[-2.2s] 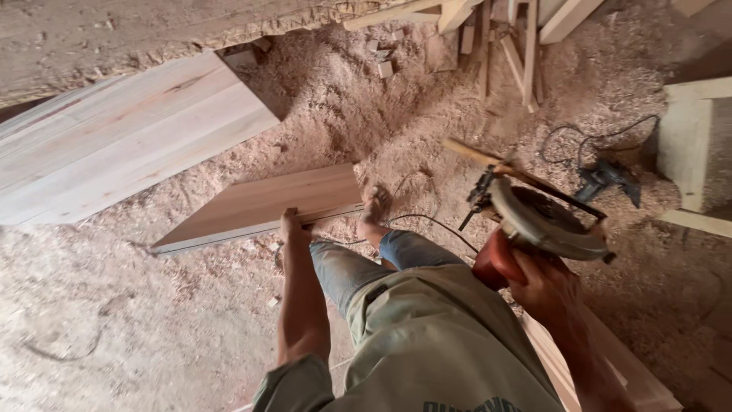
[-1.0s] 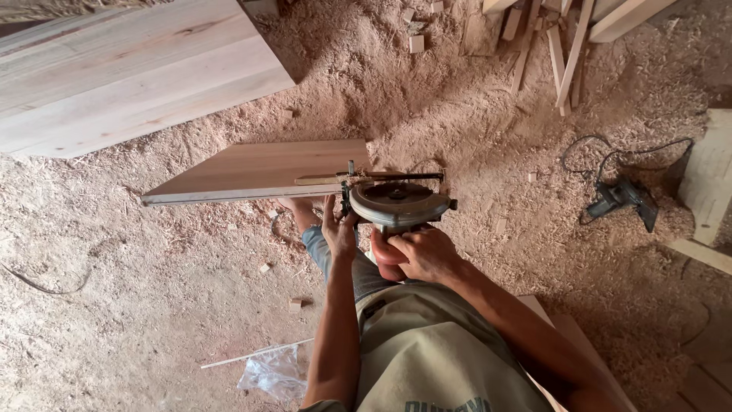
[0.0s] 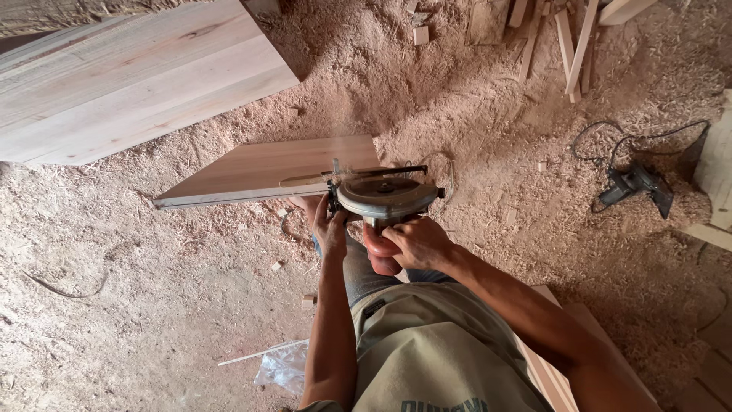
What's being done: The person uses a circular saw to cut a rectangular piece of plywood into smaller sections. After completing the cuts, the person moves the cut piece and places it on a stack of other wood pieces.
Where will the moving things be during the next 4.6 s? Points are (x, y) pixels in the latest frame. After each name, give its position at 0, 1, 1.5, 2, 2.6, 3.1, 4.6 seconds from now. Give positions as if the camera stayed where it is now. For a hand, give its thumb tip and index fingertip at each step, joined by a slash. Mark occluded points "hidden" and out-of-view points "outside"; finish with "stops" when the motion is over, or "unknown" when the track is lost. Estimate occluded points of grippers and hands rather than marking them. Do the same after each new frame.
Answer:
circular saw with red handle: (383, 203) (346, 207) (340, 207) (326, 206) (292, 207) (269, 209) (212, 209)
left hand: (343, 209)/(330, 192) (309, 214)/(295, 197) (306, 214)/(291, 197) (293, 215)/(280, 196) (263, 217)/(250, 198) (242, 216)/(230, 197) (190, 214)/(179, 198)
right hand: (388, 248)/(389, 239) (350, 252)/(346, 240) (344, 252)/(339, 243) (325, 254)/(321, 243) (285, 257)/(283, 244) (260, 259)/(257, 246) (191, 258)/(190, 247)

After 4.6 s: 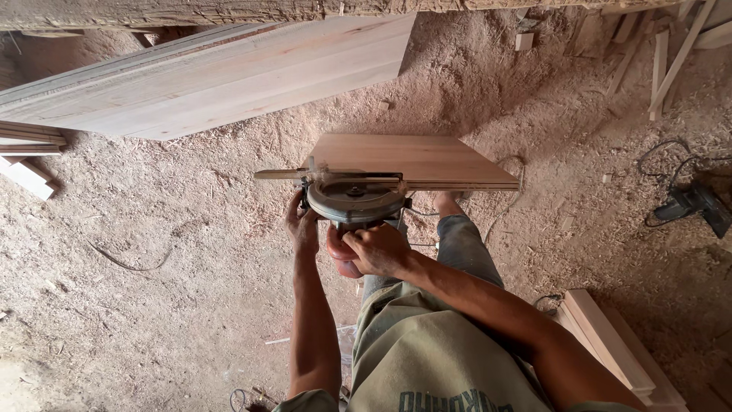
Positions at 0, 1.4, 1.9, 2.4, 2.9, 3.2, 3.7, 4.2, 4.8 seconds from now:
circular saw with red handle: (352, 205) (317, 209) (304, 208) (270, 217) (567, 236) (632, 269) (652, 227) (671, 187) (694, 243)
rectangular plywood panel: (403, 159) (403, 159) (403, 159) (403, 159) (395, 187) (436, 195) (481, 191) (432, 195) (387, 178)
left hand: (317, 206)/(302, 189) (281, 205)/(270, 193) (269, 201)/(261, 194) (213, 218)/(222, 205) (322, 210)/(325, 217) (402, 225)/(405, 228) (468, 184)/(468, 190) (457, 202)/(458, 209) (439, 179)/(435, 185)
right hand: (352, 253)/(352, 243) (305, 268)/(308, 243) (291, 265)/(293, 244) (266, 270)/(264, 252) (542, 272)/(552, 257) (611, 297)/(616, 285) unknown

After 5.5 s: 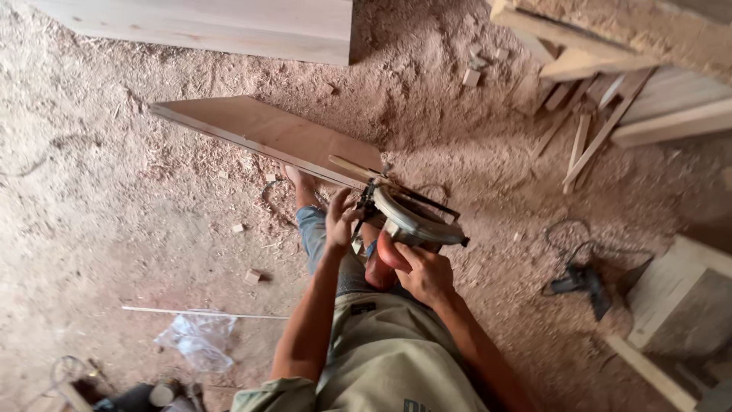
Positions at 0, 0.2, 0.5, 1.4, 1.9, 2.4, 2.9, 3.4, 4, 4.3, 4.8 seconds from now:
circular saw with red handle: (409, 224) (402, 226) (401, 224) (393, 216) (391, 210) (375, 200) (347, 187) (344, 188) (331, 180) (321, 176) (301, 167)
left hand: (354, 208)/(346, 185) (360, 215)/(347, 189) (359, 211)/(349, 185) (354, 204)/(348, 184) (349, 201)/(344, 179) (331, 192)/(329, 169) (305, 181)/(300, 158) (304, 182)/(300, 158) (292, 174)/(290, 151) (282, 171)/(280, 148) (264, 163)/(262, 140)
right hand: (397, 262)/(395, 242) (392, 268)/(389, 245) (393, 268)/(390, 248) (386, 258)/(386, 246) (383, 252)/(383, 241) (365, 241)/(365, 233) (334, 227)/(336, 219) (333, 227)/(335, 219) (317, 219)/(318, 212) (303, 214)/(305, 205) (281, 207)/(283, 195)

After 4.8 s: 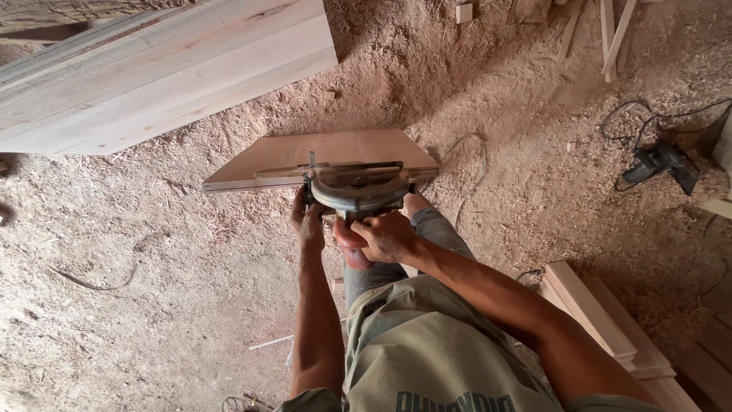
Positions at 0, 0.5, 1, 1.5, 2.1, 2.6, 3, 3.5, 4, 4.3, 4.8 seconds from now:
circular saw with red handle: (356, 197) (332, 199) (312, 201) (298, 199) (286, 199) (277, 199) (268, 202) (250, 206) (245, 209) (242, 211) (233, 212)
left hand: (320, 204)/(308, 184) (298, 204)/(287, 186) (279, 206)/(268, 188) (267, 205)/(253, 188) (254, 205)/(240, 191) (244, 208)/(219, 195) (234, 206)/(210, 191) (221, 210)/(206, 195) (215, 212)/(201, 197) (211, 212)/(198, 199) (204, 213)/(192, 200)
right hand: (360, 244)/(357, 233) (336, 246)/(329, 233) (312, 248)/(308, 238) (298, 246)/(292, 236) (287, 247)/(282, 237) (275, 249)/(270, 239) (266, 249)/(258, 239) (243, 254)/(239, 243) (232, 263)/(230, 245) (222, 273)/(225, 246) (212, 272)/(214, 248)

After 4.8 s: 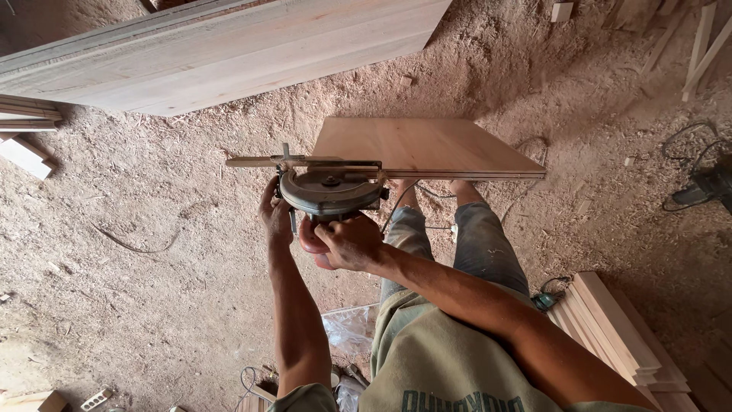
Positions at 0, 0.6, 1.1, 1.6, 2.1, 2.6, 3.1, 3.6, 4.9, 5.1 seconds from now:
circular saw with red handle: (328, 197) (288, 207) (571, 183) (673, 207) outside (717, 236) (650, 288) (626, 321) (539, 275) (555, 239)
rectangular plywood panel: (414, 147) (414, 147) (405, 173) (411, 175) (408, 159) (411, 157) (415, 155) (417, 151) (487, 156) (511, 151)
left hand: (290, 193)/(276, 177) (222, 207)/(223, 189) (387, 197)/(376, 199) (426, 179)/(401, 184) (458, 164)/(444, 170) (435, 172)/(440, 175) (432, 168)/(418, 185) (423, 163)/(416, 150) (485, 186)/(487, 139) (498, 182)/(496, 133)
right hand: (319, 258)/(321, 234) (282, 265)/(283, 258) (554, 229)/(559, 209) (668, 262)/(681, 221) (721, 271)/outside (691, 285)/(727, 241) (626, 323)/(659, 283) (615, 346)/(650, 319) (563, 266)/(567, 257) (573, 236)/(580, 231)

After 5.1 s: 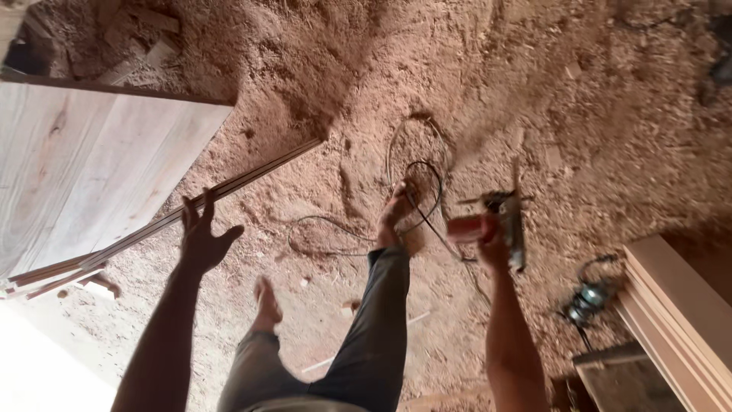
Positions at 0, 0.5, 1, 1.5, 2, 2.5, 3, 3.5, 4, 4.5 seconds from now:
circular saw with red handle: (494, 229) (502, 180) stops
rectangular plywood panel: (189, 209) (192, 192) (173, 205) (167, 220) (210, 223) (206, 218) (189, 206) (260, 183) (11, 88) outside
metal try square with orange label: outside outside outside outside outside outside (371, 251) (411, 160) (465, 88) outside
left hand: (244, 230)/(206, 187) (242, 226)/(200, 182) (252, 222)/(218, 175) (257, 215)/(230, 183) (226, 231)/(218, 228) (230, 227)/(223, 224) (210, 217)/(202, 210) (123, 279)/(122, 252) outside outside
right hand: (474, 229)/(491, 216) (489, 188)/(501, 182) (357, 170)/(366, 157) outside outside (142, 23)/outside (374, 280)/(388, 291) (392, 160)/(383, 168) (467, 64)/(440, 87) outside

